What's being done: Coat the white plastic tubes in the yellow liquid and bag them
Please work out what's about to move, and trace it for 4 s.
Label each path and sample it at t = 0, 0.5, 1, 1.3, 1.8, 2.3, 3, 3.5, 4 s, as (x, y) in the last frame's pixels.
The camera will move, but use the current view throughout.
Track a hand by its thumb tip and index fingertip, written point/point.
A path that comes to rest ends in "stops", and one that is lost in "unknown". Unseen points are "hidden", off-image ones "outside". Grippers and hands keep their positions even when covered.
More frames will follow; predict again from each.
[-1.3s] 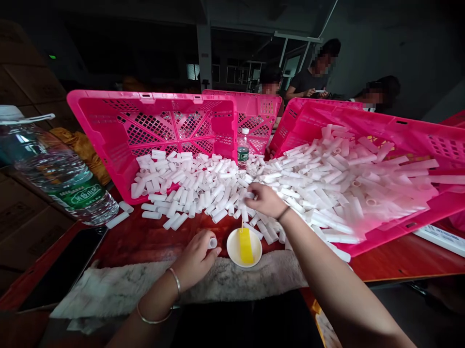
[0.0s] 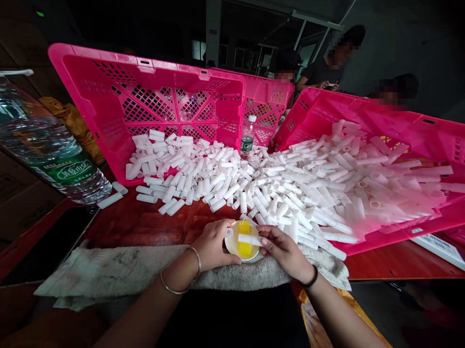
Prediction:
white plastic cap: (229, 233) (229, 233) (232, 233) (246, 252) (319, 314) hidden hidden hidden hidden
white plastic tube: (251, 240) (252, 240) (259, 236) (260, 254) (340, 313) hidden hidden hidden hidden
white plastic cap: hidden hidden hidden hidden hidden (179, 209) (214, 232) (227, 231) (227, 231)
white plastic tube: hidden hidden hidden hidden hidden (293, 223) (250, 242) (253, 242) (254, 245)
left hand: (239, 264)/(236, 224) (238, 264)/(236, 224) (232, 238)/(236, 230) (240, 253)/(245, 246) (243, 269)/(243, 239) (182, 213)/(181, 207) (217, 233)/(219, 231) (238, 263)/(234, 225) (237, 262)/(235, 225)
right hand: (261, 242)/(256, 233) (260, 245)/(256, 241) (269, 244)/(266, 236) (266, 250)/(261, 251) (330, 294)/(332, 311) (290, 221)/(298, 229) (265, 249)/(252, 243) (263, 249)/(255, 244) (261, 249)/(255, 238)

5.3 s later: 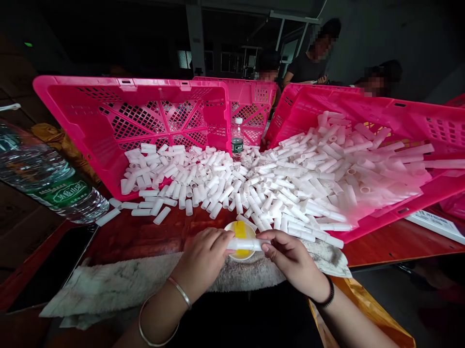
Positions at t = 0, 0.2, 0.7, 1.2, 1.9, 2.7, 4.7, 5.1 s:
white plastic cap: (232, 244) (241, 252) (257, 273) hidden hidden hidden hidden hidden
white plastic tube: (254, 245) (258, 249) (267, 267) hidden hidden hidden hidden hidden
white plastic cap: (161, 216) (161, 216) (161, 216) (163, 212) (220, 239) (226, 237) hidden hidden
white plastic tube: hidden hidden hidden hidden (244, 226) (247, 239) hidden hidden
white plastic cap: hidden hidden hidden hidden (167, 221) (167, 221) (157, 208) (167, 222)
left hand: (229, 248)/(236, 239) (237, 257)/(240, 250) (272, 281)/(269, 286) (168, 213)/(163, 210) (232, 261)/(227, 232) (237, 266)/(233, 226) (165, 209)/(161, 202) (166, 227)/(168, 223)
right hand: (262, 246)/(256, 243) (262, 243)/(260, 251) (264, 248)/(272, 269) unknown

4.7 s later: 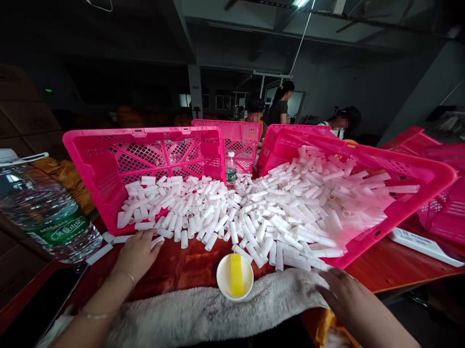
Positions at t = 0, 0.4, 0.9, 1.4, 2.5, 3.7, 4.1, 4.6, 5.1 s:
white plastic cap: (157, 242) (164, 256) (215, 276) (222, 275) (223, 275) hidden hidden hidden hidden
white plastic tube: hidden (263, 228) (242, 260) (245, 267) (248, 283) hidden hidden hidden hidden
white plastic cap: hidden hidden hidden hidden hidden (187, 235) (191, 258) (199, 277) (227, 272)
white plastic tube: hidden hidden hidden hidden hidden hidden (268, 242) (244, 263) (246, 270)
left hand: (163, 242)/(160, 235) (162, 262)/(164, 258) (226, 296)/(223, 267) (238, 309)/(230, 260) (238, 309)/(229, 265) (185, 243)/(197, 237) (186, 260)/(191, 258) (198, 281)/(205, 274) (240, 312)/(232, 261)

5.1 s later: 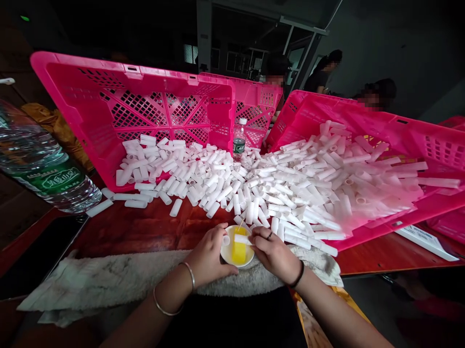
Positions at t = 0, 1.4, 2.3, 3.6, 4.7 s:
white plastic tube: hidden hidden hidden (247, 237) (247, 252)
left hand: (235, 274)/(231, 231) (225, 244)/(227, 233) (202, 214)/(197, 201) (236, 272)/(229, 231) (236, 271)/(229, 230)
right hand: (254, 246)/(246, 244) (260, 250)/(258, 245) (323, 278)/(322, 281) (255, 243)/(246, 230) (252, 257)/(248, 248)

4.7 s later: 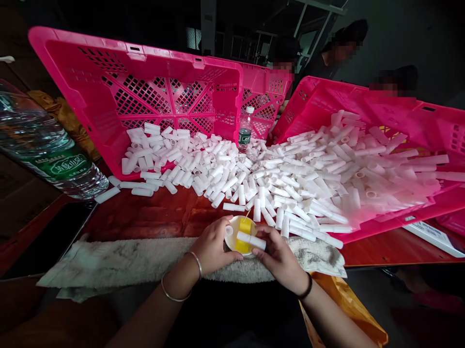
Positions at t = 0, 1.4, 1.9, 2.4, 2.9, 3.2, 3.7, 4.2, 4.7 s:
white plastic cap: (229, 231) (277, 312) hidden hidden hidden hidden hidden hidden hidden
white plastic tube: (251, 240) (291, 317) hidden hidden hidden hidden hidden hidden hidden
white plastic cap: hidden hidden (219, 198) (216, 203) (222, 225) (228, 230) stops
white plastic tube: (234, 207) (234, 207) (234, 207) (233, 203) (252, 222) (252, 225) (250, 230) (251, 238) (252, 238)
left hand: (240, 258)/(234, 219) (293, 325)/(284, 326) (219, 198)/(226, 197) (213, 208)/(215, 205) (227, 233)/(225, 224) (238, 257)/(233, 219) stops
right hand: (257, 245)/(253, 236) (292, 302)/(285, 310) (314, 252)/(306, 255) (227, 203)/(228, 196) (260, 229)/(252, 222) (258, 228)/(251, 220) (257, 235)/(250, 228) (258, 246)/(252, 237) (259, 246)/(255, 233)

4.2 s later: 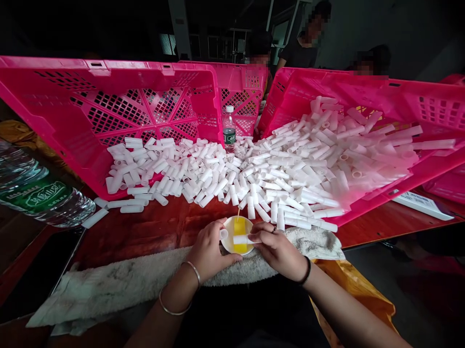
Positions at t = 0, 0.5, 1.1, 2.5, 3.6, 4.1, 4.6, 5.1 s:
white plastic cap: (224, 234) (224, 234) (224, 232) (358, 316) hidden hidden hidden hidden
white plastic tube: (246, 239) (248, 239) (245, 241) (392, 328) hidden hidden hidden hidden
white bowl with yellow sponge: (238, 236) (239, 236) (238, 236) (250, 236) hidden (235, 238) stops
thin wooden stick: (238, 212) (238, 212) (238, 212) (238, 212) hidden (239, 219) (241, 221) (240, 215)
left hand: (238, 258)/(229, 223) (239, 258)/(228, 223) (238, 259)/(227, 225) (269, 289)/(260, 239) unknown
right hand: (254, 246)/(247, 238) (255, 245)/(250, 233) (258, 248)/(249, 246) (382, 316)/(378, 329) (227, 241)/(220, 226) (244, 215)/(242, 222) (242, 218)/(243, 222) (245, 210)/(243, 215)

